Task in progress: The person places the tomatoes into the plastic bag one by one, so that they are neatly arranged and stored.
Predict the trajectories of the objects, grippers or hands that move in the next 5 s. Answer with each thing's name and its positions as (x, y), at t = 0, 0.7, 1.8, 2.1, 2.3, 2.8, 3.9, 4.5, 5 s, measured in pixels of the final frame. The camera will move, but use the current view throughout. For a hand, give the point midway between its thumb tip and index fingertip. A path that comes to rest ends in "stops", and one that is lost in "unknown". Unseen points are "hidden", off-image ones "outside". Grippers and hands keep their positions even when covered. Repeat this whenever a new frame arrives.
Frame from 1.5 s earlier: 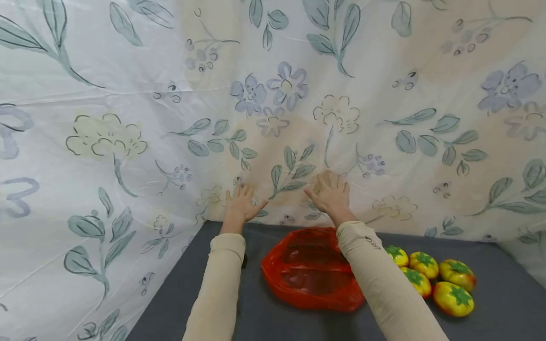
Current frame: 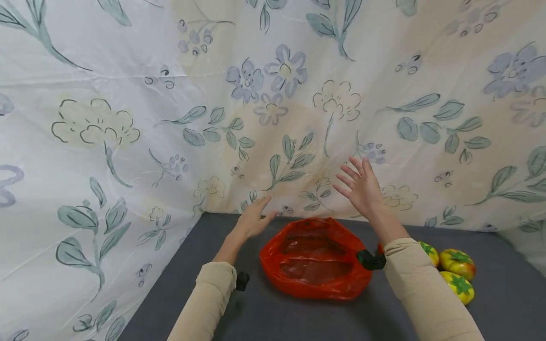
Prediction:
left hand: (275, 204) (291, 234) (291, 241) stops
right hand: (360, 156) (378, 163) (419, 194) (425, 198) (428, 199) (444, 202) (462, 216) unknown

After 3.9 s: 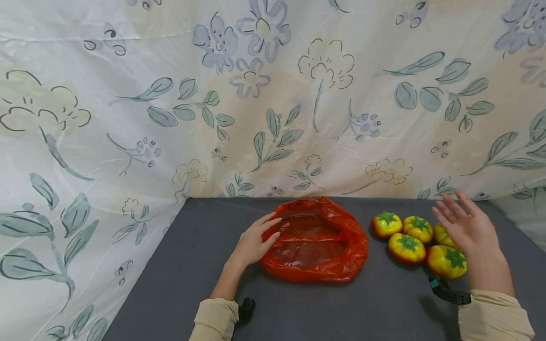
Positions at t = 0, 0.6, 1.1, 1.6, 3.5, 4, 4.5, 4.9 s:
yellow-red tomato with green top: (445, 236) (445, 236) (445, 236) (445, 236) hidden (451, 232) (458, 226) (453, 217)

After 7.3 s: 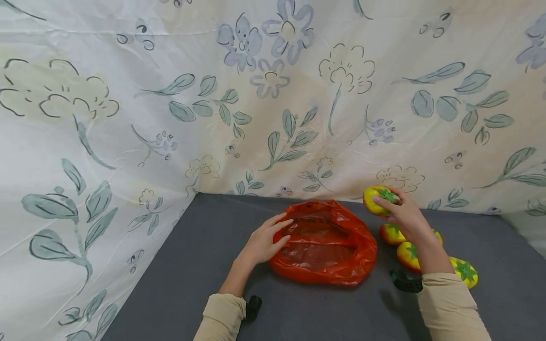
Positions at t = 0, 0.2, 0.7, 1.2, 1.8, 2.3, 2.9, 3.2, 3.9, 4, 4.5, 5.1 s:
yellow-red tomato with green top: (380, 200) (374, 200) (358, 203) (347, 208) (336, 209) (327, 213) (315, 216) (308, 219) (296, 226) (295, 227) stops
right hand: (384, 191) (377, 191) (361, 194) (350, 198) (338, 201) (326, 204) (316, 208) (308, 213) (296, 222) (295, 222) (290, 223) (297, 220)

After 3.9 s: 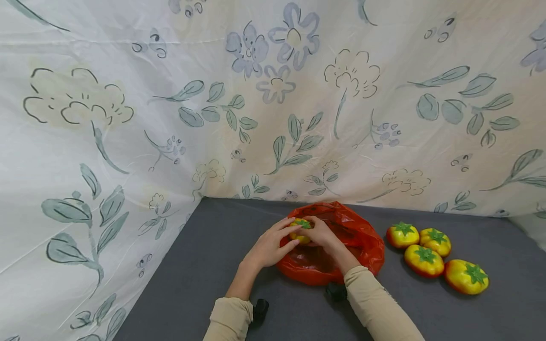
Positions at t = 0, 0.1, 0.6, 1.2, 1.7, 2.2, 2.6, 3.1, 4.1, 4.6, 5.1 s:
right hand: (302, 225) (301, 226) (296, 227) (303, 224) (317, 213) (343, 200) (370, 196) (398, 197) (459, 217) (482, 231) (487, 247)

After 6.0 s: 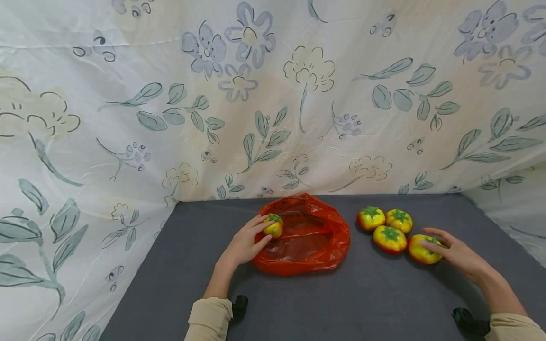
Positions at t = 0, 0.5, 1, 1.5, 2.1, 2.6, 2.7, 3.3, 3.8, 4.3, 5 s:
yellow-red tomato with green top: (425, 249) (426, 249) (433, 241) (429, 222) (398, 210) (370, 206) (368, 205) (351, 204) (335, 205) (317, 211) (296, 228)
right hand: (426, 236) (424, 242) (434, 232) (428, 213) (402, 200) (373, 197) (372, 196) (353, 195) (334, 197) (315, 205) (293, 224)

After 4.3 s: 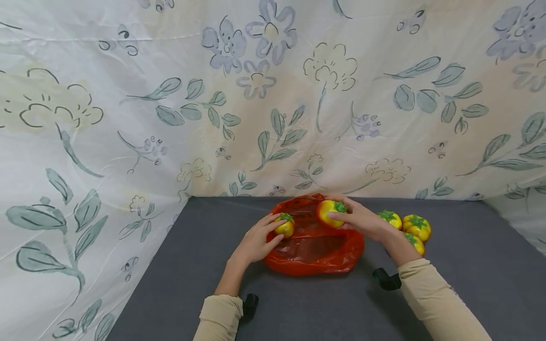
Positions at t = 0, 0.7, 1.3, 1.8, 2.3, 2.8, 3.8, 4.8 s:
yellow-red tomato with green top: (333, 213) (310, 229) (297, 243) (290, 246) stops
right hand: (330, 206) (307, 225) (292, 239) (284, 244) (284, 245) (285, 244) (312, 211) (351, 186)

